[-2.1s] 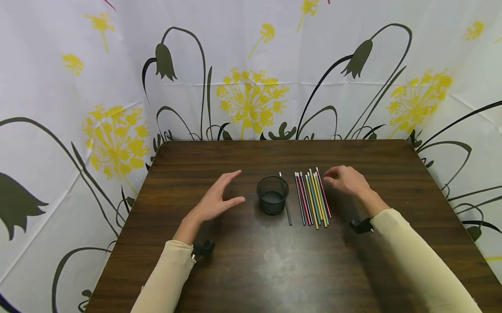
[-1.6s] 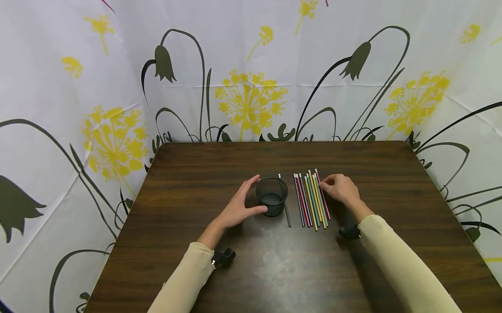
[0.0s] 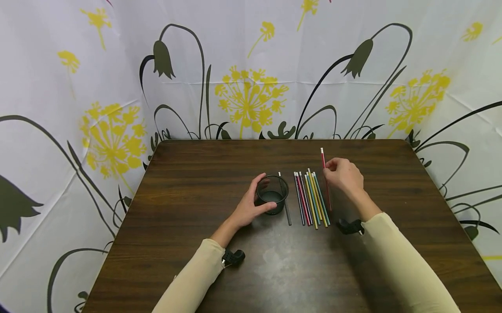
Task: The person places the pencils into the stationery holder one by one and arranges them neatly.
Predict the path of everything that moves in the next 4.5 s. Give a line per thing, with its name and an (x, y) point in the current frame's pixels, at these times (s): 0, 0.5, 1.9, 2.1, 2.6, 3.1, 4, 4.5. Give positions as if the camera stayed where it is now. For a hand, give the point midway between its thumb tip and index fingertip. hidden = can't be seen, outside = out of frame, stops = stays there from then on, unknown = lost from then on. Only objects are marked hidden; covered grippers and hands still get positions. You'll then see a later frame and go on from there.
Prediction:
red pencil: (326, 180) (300, 165) (273, 188) (274, 184) (274, 180) stops
right hand: (314, 169) (293, 158) (264, 184) (263, 182) (262, 178) (263, 176) (262, 172) (296, 171)

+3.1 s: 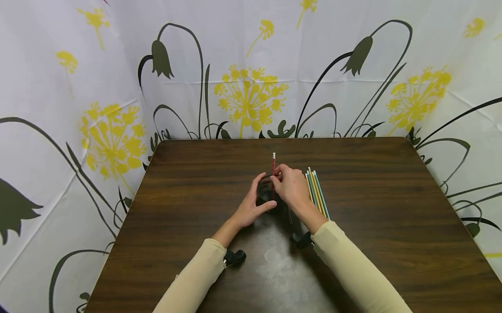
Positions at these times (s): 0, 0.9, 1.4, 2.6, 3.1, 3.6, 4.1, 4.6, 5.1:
teal pencil: (322, 197) (322, 197) (322, 197) (325, 197) (329, 195) (322, 172) (288, 167) (279, 184) (278, 186)
right hand: (263, 175) (263, 171) (296, 170) (313, 182) (316, 179) (311, 153) (281, 154) (270, 176) (269, 180)

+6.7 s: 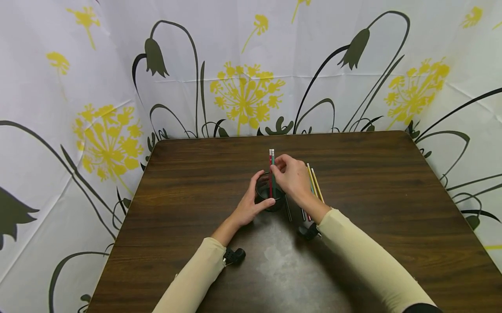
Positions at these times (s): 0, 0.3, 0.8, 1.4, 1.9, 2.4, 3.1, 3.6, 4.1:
yellow pencil: (318, 189) (318, 189) (318, 189) (318, 189) (318, 189) (320, 195) (325, 196) (325, 195) (323, 174)
right hand: (263, 165) (263, 164) (263, 164) (284, 158) (307, 177) (308, 180) (308, 183) (310, 181) (306, 157)

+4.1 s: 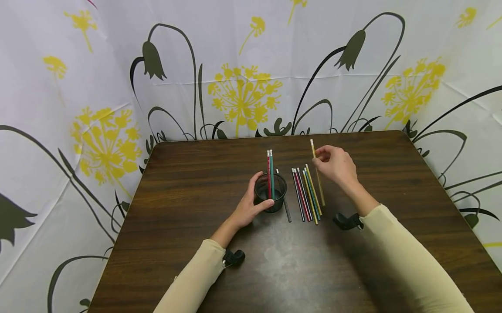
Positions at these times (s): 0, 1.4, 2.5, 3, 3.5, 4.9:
yellow pencil: (318, 173) (271, 181) (269, 179) stops
right hand: (305, 157) (260, 175) (259, 172) (257, 170) (257, 169) (277, 163)

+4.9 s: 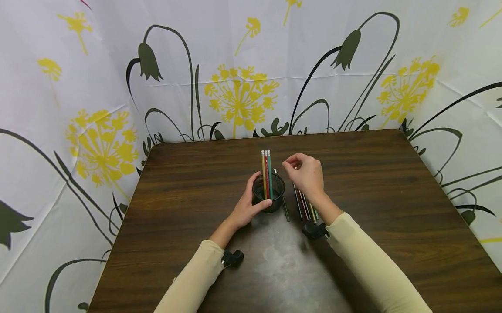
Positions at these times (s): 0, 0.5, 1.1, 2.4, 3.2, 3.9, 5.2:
yellow pencil: (312, 188) (312, 188) (311, 189) (319, 177) (287, 162) (276, 179) (273, 178)
right hand: (275, 163) (302, 176) (299, 180) (307, 165) (281, 153) (267, 176) (264, 176)

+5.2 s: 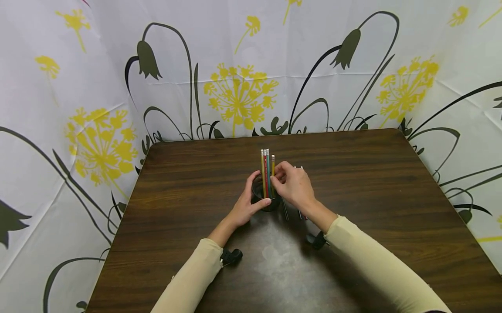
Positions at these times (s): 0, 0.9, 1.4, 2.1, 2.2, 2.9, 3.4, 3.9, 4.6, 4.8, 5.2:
teal pencil: (309, 194) (309, 194) (309, 194) (309, 194) (309, 194) (309, 194) (309, 194) (310, 192) (313, 193) (314, 193) (313, 180)
right hand: (264, 175) (262, 169) (261, 169) (261, 168) (261, 168) (282, 167) (298, 179) (297, 181) (299, 183) (300, 181) (299, 167)

